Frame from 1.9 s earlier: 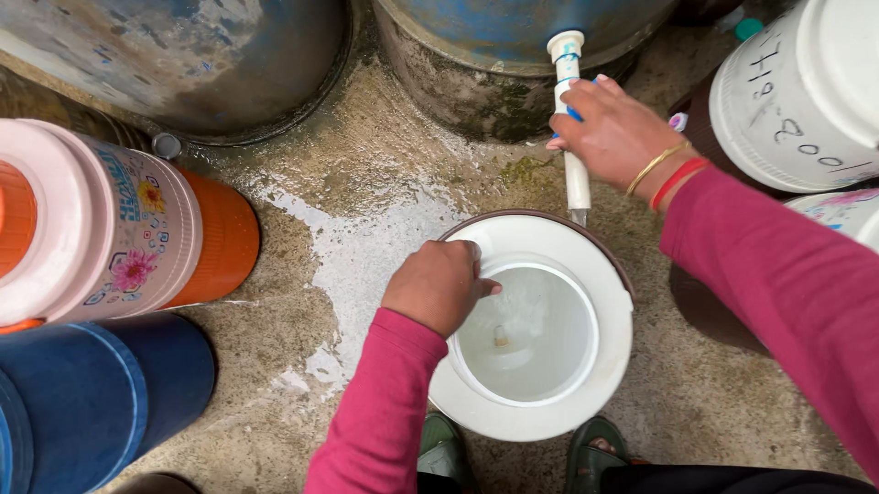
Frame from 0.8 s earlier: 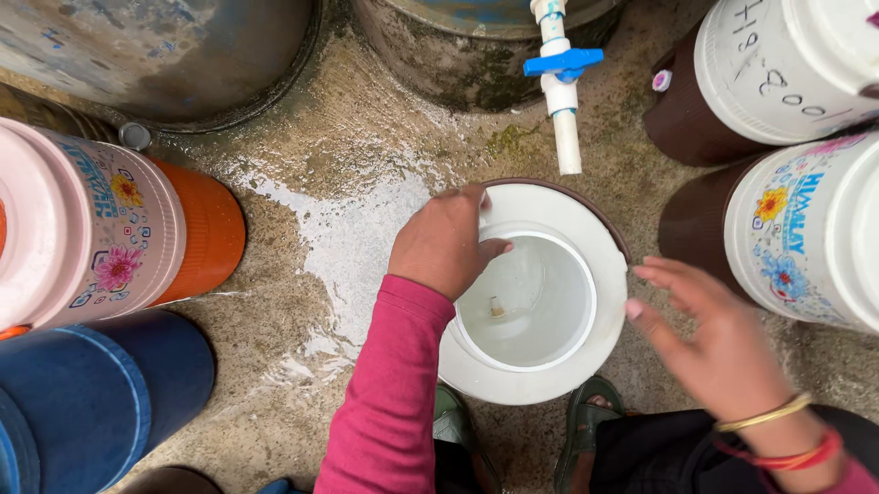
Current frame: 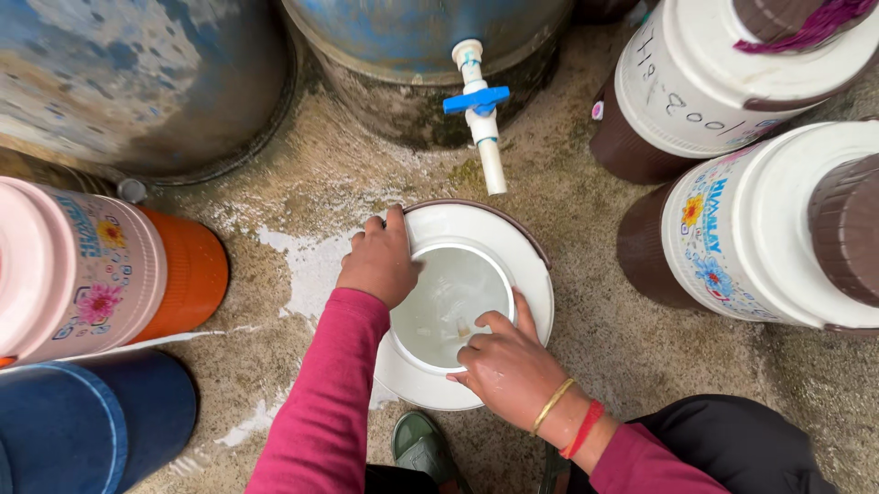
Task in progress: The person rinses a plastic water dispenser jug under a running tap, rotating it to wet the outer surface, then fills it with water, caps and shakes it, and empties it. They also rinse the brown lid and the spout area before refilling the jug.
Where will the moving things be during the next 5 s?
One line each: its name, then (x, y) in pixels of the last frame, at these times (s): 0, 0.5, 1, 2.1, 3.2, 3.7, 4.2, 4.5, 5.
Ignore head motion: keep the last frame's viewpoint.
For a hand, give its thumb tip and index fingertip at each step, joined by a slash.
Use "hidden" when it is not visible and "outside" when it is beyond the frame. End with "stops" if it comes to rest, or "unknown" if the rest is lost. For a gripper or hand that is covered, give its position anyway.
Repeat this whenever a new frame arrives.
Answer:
white and brown plastic water jug: (460, 305) (476, 328) (503, 309) (473, 327) (485, 311) (481, 376) (480, 332) (473, 325) (467, 347)
left hand: (418, 269)/(392, 211) (442, 298)/(427, 234) (486, 276)/(468, 207) (418, 302)/(440, 227) (425, 275)/(427, 245) (428, 335)/(429, 308) (434, 283)/(433, 256) (434, 255)/(419, 231) (442, 253)/(420, 232)
right hand: (455, 382)/(474, 371) (492, 401)/(487, 377) (480, 386)/(484, 373) (453, 416)/(448, 403) (487, 367)/(483, 359) (506, 450)/(487, 450) (479, 391)/(483, 386) (453, 371)/(468, 370) (504, 306)/(505, 312)

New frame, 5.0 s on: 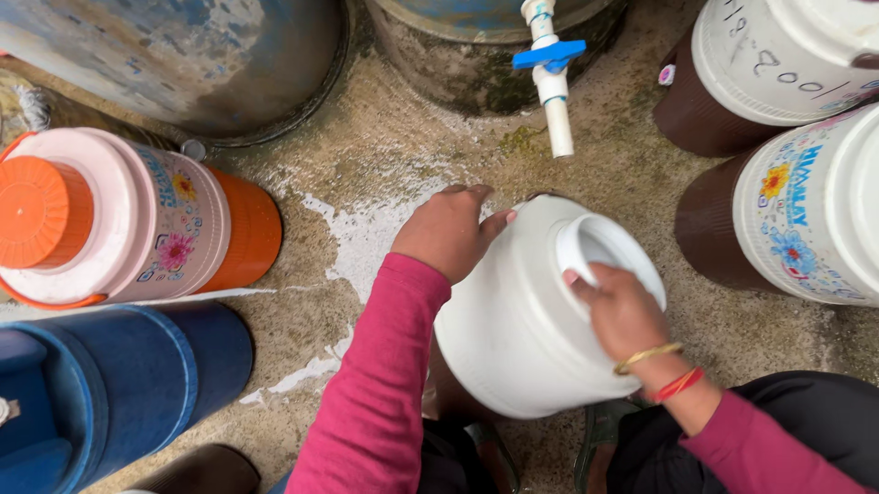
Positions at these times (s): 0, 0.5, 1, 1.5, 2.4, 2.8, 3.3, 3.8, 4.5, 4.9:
white and brown plastic water jug: (529, 313) (513, 303) (518, 296) (499, 281) (493, 281) (506, 277) (490, 316) (477, 295) (340, 196) (362, 125)
left hand: (512, 214)/(486, 194) (504, 239)/(471, 216) (509, 238)/(471, 215) (512, 231)/(481, 215) (484, 171)/(467, 179) (494, 192)/(468, 171) (468, 201)/(449, 195) (364, 322)/(387, 320) (326, 269)/(227, 281) (436, 194)/(347, 169)
right hand: (569, 273)/(567, 281) (598, 269)/(601, 267) (614, 247)/(620, 249) (581, 244)/(575, 233) (472, 358)/(495, 353) (474, 339)/(492, 341) (551, 266)/(544, 276) (580, 223)/(578, 236) (503, 216)/(466, 236) (586, 103)/(603, 130)

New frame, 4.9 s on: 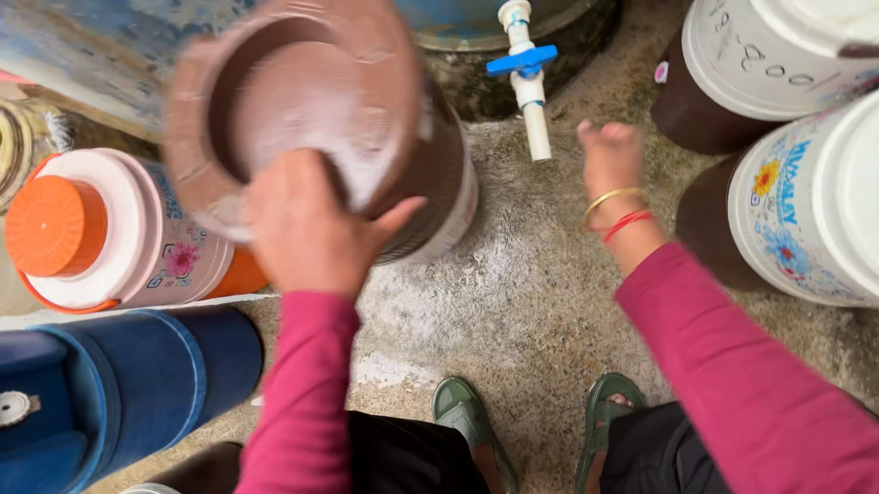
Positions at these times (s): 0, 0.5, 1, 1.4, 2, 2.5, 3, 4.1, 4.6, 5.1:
white and brown plastic water jug: (336, 137) (426, 177) (366, 197) (364, 191) (361, 188) (355, 193) (364, 222) (382, 316) (445, 299) (524, 328)
left hand: (413, 200)/(323, 179) (467, 254)/(424, 194) (340, 233)/(326, 210) (345, 243)/(315, 214) (349, 241)/(318, 213) (382, 235)/(306, 194) (363, 275)/(298, 235) (265, 327)/(297, 343) (333, 255)/(353, 260) (490, 220)/(490, 222)
right hand: (573, 105)/(592, 131) (495, 35)/(543, 52) (504, 16)/(583, 4) (515, 68)/(556, 10) (598, 187)/(564, 197) (545, 235)/(544, 220) (487, 220)/(489, 232) (485, 297)/(504, 297) (449, 322)/(465, 324) (504, 377)/(530, 369)

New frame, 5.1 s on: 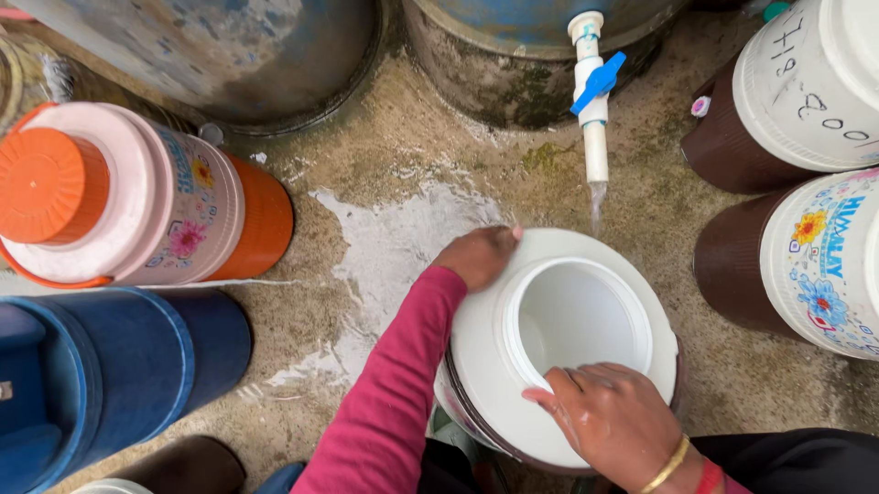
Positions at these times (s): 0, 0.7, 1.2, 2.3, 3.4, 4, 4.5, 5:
white and brown plastic water jug: (552, 350) (606, 362) (605, 345) (555, 309) (561, 289) (562, 289) (567, 287) (580, 337)
left hand: (524, 234)/(516, 235) (591, 244)/(588, 235) (534, 225)/(541, 205) (529, 249)/(535, 246) (571, 228)/(580, 225) (544, 229)/(556, 221) (528, 252)/(494, 185) (523, 256)/(502, 222)
right hand: (535, 401)/(563, 396) (565, 350)/(580, 338) (582, 314)/(596, 312) (530, 380)/(534, 367) (587, 116)/(604, 91) (578, 85)/(607, 65) (581, 374)/(589, 310) (569, 369)/(592, 368)

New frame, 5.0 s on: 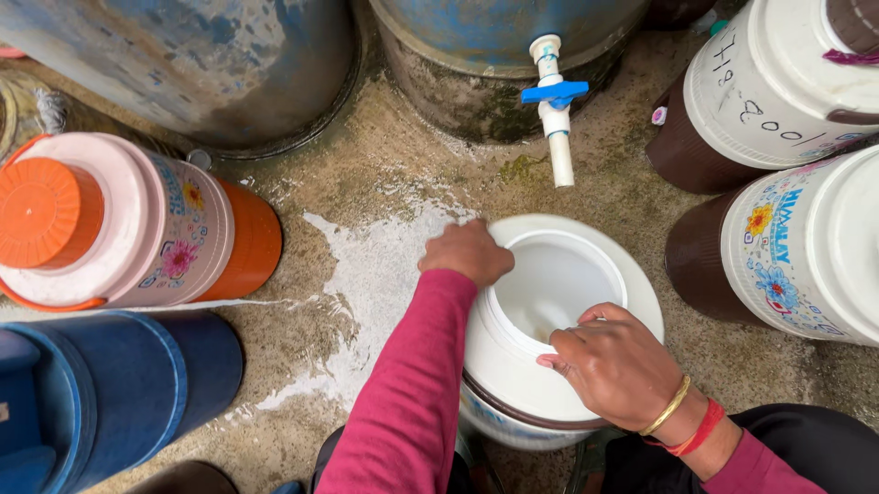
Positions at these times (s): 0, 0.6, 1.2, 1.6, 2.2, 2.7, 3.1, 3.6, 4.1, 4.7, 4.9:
white and brown plastic water jug: (556, 333) (549, 362) (577, 370) (579, 347) (589, 341) (575, 334) (578, 334) (578, 336) (576, 329) (580, 331) (573, 328)
left hand: (500, 261)/(480, 231) (506, 258)/(470, 223) (569, 109)/(544, 80) (573, 98)/(544, 93) (569, 82)/(543, 91) (562, 101)/(536, 92) (571, 86)/(551, 78) (567, 88)/(534, 68) (581, 308)/(541, 249) (613, 332)/(560, 233) (609, 323)/(549, 227)
right hand: (546, 362)/(568, 360) (539, 326)/(550, 328) (554, 332)/(563, 331) (551, 287)/(571, 294) (565, 270)/(576, 268) (560, 267)/(570, 266) (560, 272)/(566, 268) (562, 271)/(567, 269) (566, 271)/(577, 268) (604, 221)/(593, 211) (611, 212)/(610, 209)

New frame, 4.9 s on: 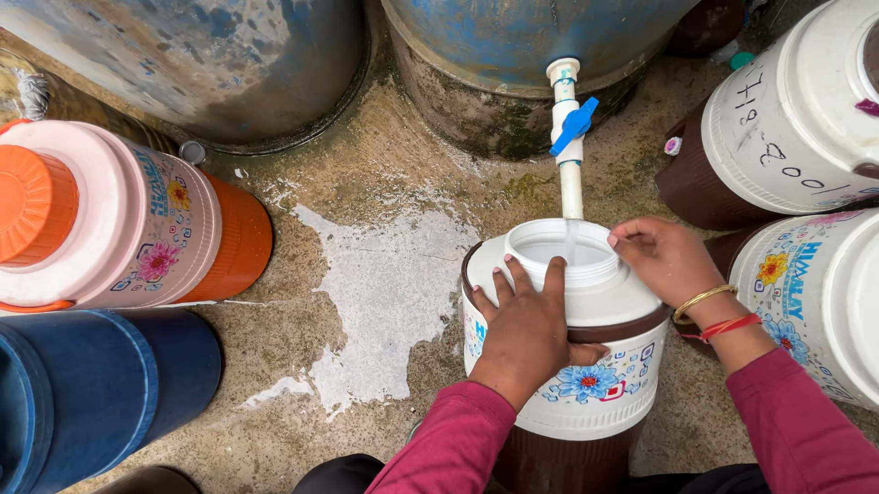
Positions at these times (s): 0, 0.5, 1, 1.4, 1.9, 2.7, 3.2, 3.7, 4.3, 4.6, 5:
white and brown plastic water jug: (566, 364) (570, 363) (568, 363) (573, 361) (574, 363) (553, 383) (547, 366) (480, 274) (477, 282) (489, 288) (464, 280)
left hand: (604, 364)/(549, 257) (600, 370)/(553, 257) (593, 372)/(554, 257) (598, 368)/(559, 255) (606, 367)/(571, 253) (579, 307)/(529, 278) (475, 300)/(473, 296) (417, 247)/(422, 235) (470, 242)/(453, 222) (474, 250)/(474, 240) (438, 231)/(437, 221)
right hand: (615, 244)/(613, 241) (624, 248)/(621, 249) (624, 249)/(623, 249) (625, 248)/(626, 244) (576, 157)/(568, 111) (588, 254)/(646, 225) (597, 338)/(623, 291) (531, 306)/(580, 249) (532, 314)/(563, 242) (542, 320)/(582, 255) (512, 298)/(577, 230)

